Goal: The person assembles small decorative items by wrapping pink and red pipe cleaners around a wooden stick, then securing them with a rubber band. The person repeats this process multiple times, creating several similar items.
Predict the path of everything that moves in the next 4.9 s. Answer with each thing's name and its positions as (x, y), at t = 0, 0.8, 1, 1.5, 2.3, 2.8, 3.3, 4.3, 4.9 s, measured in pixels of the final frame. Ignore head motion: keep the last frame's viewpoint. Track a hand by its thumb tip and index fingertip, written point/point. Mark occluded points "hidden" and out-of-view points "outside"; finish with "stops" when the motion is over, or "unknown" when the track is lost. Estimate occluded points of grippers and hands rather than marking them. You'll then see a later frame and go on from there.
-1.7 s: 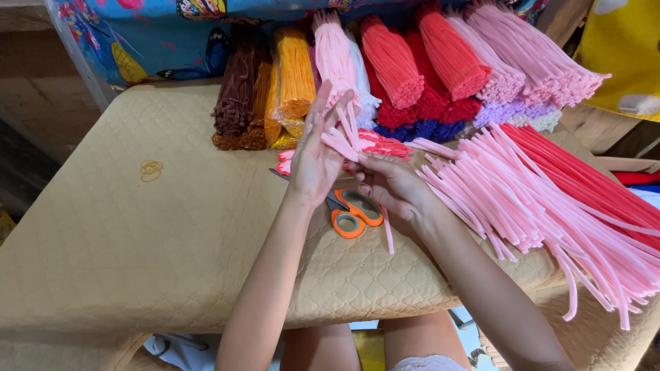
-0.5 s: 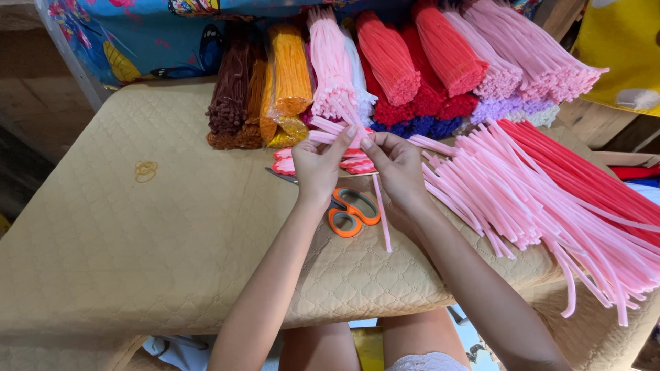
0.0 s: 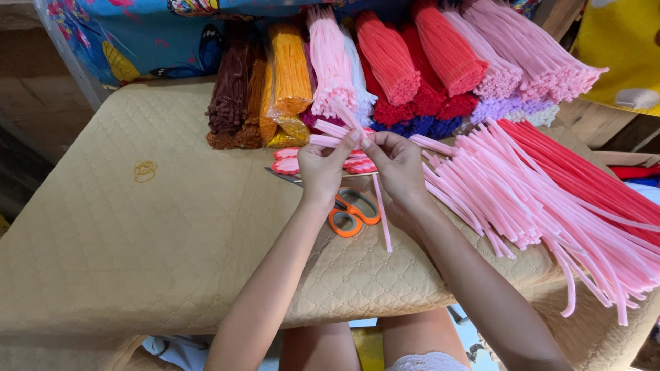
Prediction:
pink pipe cleaner petal: (344, 133) (345, 180) (351, 181) (326, 156) (327, 159) (300, 144) (253, 134) (298, 140) (305, 141)
red pipe cleaner: hidden hidden hidden hidden (547, 127) (360, 80) (300, 142) (336, 182) (334, 188)
left hand: (363, 131)/(353, 130) (365, 189)/(373, 199) (371, 194)/(376, 202) (344, 160)/(363, 157) (344, 161)/(363, 156) (314, 135)/(328, 118) (261, 118)/(272, 102) (315, 132)/(327, 119) (320, 138)/(329, 130)
right hand: (361, 140)/(360, 142) (361, 172)/(358, 163) (368, 164)/(364, 160) (540, 150)/(548, 156) (576, 131)/(568, 143) (393, 100)/(385, 103) (324, 152)/(321, 152) (332, 130)/(331, 119) (326, 143)/(331, 138)

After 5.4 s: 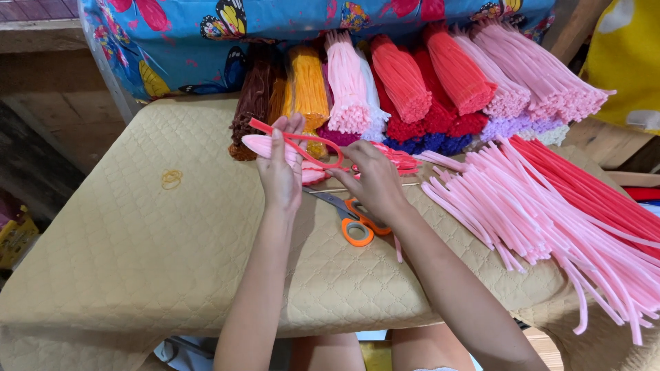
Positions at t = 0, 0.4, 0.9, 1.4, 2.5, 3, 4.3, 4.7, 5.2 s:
pink pipe cleaner petal: (268, 148) (265, 147) (292, 144) (336, 163) (330, 158) (307, 151) (331, 165) (346, 178) (349, 187)
red pipe cleaner: (307, 146) (303, 145) (322, 156) (357, 128) (351, 157) (329, 159) (408, 210) (380, 207) (356, 197)
left hand: (277, 131)/(285, 119) (272, 131)/(281, 118) (307, 133)/(322, 124) (352, 165)/(358, 173) (345, 153)/(354, 146) (323, 142)/(335, 134) (352, 174)/(364, 173) (362, 194)/(376, 195) (364, 189)/(357, 214)
right hand: (331, 172)/(338, 153) (332, 167)/(335, 158) (336, 176)/(334, 164) (353, 151)/(354, 149) (358, 148)/(361, 151) (354, 152)/(357, 146) (361, 191)/(360, 199) (350, 184)/(353, 187) (354, 179)/(356, 181)

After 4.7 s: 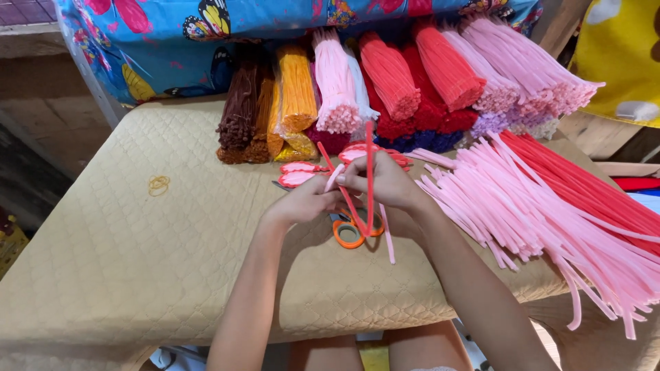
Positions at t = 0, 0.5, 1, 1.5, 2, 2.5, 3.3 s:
pink pipe cleaner petal: (334, 178) (337, 187) (335, 185) (340, 177) (312, 195) (328, 202) (328, 204)
red pipe cleaner: (368, 206) (344, 197) (344, 193) (350, 199) (340, 205) (351, 201) (368, 191)
left hand: (351, 193)/(365, 194) (352, 188)/(345, 214) (345, 190)/(337, 214) (345, 192)/(348, 199) (310, 202)/(317, 211) (328, 207)/(336, 224) (338, 209)/(339, 206)
right hand: (338, 184)/(341, 187) (341, 179)/(344, 181) (342, 181)/(339, 177) (337, 171)/(334, 171) (367, 162)/(368, 135) (338, 200)/(334, 194) (350, 201)/(349, 199)

